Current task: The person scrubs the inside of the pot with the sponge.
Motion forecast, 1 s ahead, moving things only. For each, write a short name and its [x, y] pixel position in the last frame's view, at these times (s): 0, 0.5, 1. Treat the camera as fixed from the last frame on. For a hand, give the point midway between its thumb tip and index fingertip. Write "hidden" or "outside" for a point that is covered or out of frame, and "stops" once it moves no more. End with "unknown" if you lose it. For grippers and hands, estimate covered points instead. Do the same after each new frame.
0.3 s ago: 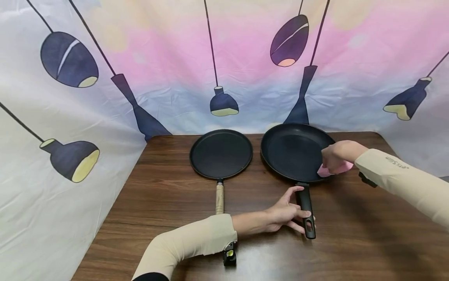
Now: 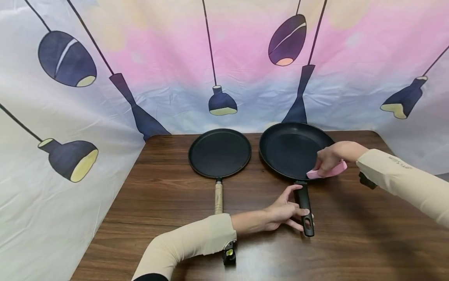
pink sponge: [328, 170] [324, 169] [340, 137]
right hand: [314, 174] [310, 171] [332, 140]

